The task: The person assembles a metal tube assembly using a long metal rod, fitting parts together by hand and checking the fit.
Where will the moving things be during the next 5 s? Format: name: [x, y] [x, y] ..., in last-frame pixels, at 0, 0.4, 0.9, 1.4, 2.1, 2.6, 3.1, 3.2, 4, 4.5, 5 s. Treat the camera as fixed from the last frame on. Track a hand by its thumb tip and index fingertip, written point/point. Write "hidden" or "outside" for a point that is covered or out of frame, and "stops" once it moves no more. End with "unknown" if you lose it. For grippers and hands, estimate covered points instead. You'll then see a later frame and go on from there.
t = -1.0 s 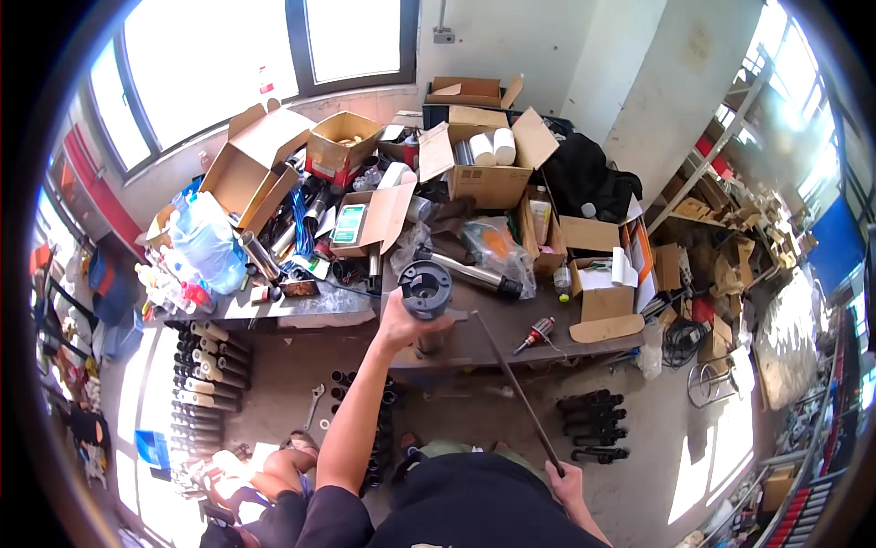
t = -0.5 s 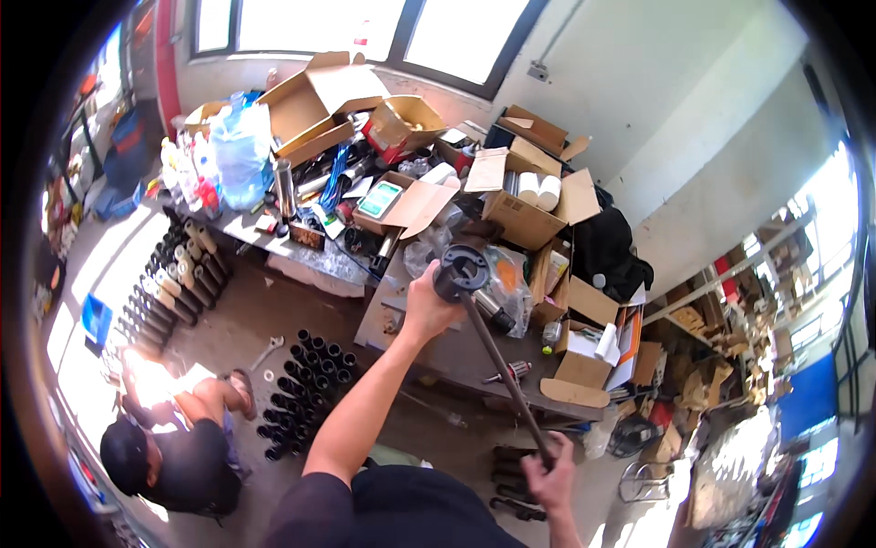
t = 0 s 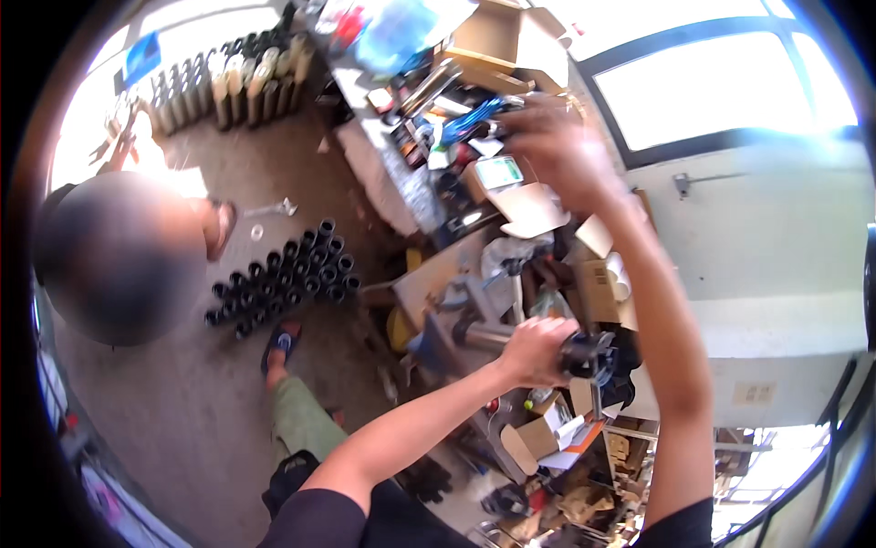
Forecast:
steel tube with black end caps: [527, 342] [517, 325] [538, 315] [526, 310] [526, 310] [526, 310] [528, 312] [524, 303] [629, 444] [580, 430] [513, 396]
long dark metal rod: [594, 340] [582, 326] [490, 322] [528, 310] [576, 303] [587, 315] [553, 306] [550, 307] [454, 355] [453, 353] [440, 374]
left hand: [570, 371]/[570, 342] [563, 350]/[562, 314] [528, 347]/[553, 318] [426, 403]/[425, 372] [514, 190]/[511, 177] [542, 197]/[531, 178] [532, 280]/[527, 291] [528, 278]/[530, 300] [611, 456]/[599, 428] [564, 411]/[566, 418] [518, 373]/[509, 382]
right hand: [533, 180]/[519, 164] [591, 414]/[597, 409] [367, 435]/[360, 452] [597, 250]/[620, 234] [607, 365]/[616, 376] [612, 406]/[615, 406] [592, 412]/[597, 411] [592, 419]/[596, 418] [420, 414]/[411, 423] [424, 394]/[411, 407] [417, 428]/[400, 440]

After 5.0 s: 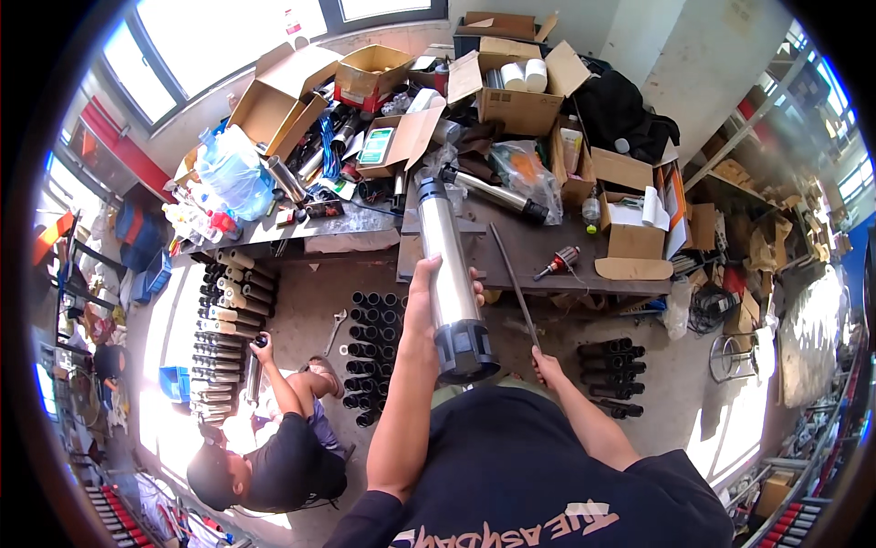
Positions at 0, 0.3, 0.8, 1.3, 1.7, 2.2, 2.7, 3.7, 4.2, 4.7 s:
steel tube with black end caps: [449, 271] [450, 283] [454, 287] [456, 292] [429, 268] [428, 213] [430, 216] [420, 266] [414, 280] [426, 262]
long dark metal rod: [517, 290] [522, 298] [547, 287] [553, 279] [550, 255] [536, 188] [476, 138] [503, 270] [495, 281] [493, 276]
left hand: [434, 255]/[464, 261] [438, 261]/[465, 270] [440, 267]/[471, 280] [439, 275]/[471, 285] [413, 240]/[442, 242] [417, 191]/[445, 214] [419, 206]/[434, 206] [395, 272]/[446, 252] [379, 274]/[433, 264] [397, 247]/[443, 252]
right hand: [534, 345]/[534, 365] [542, 351]/[549, 374] [561, 365]/[567, 387] [564, 365]/[570, 385] [574, 352]/[582, 370] [625, 236]/[641, 241] [567, 272]/[583, 273] [515, 325]/[520, 336] [521, 336]/[528, 338] [560, 379]/[567, 384]

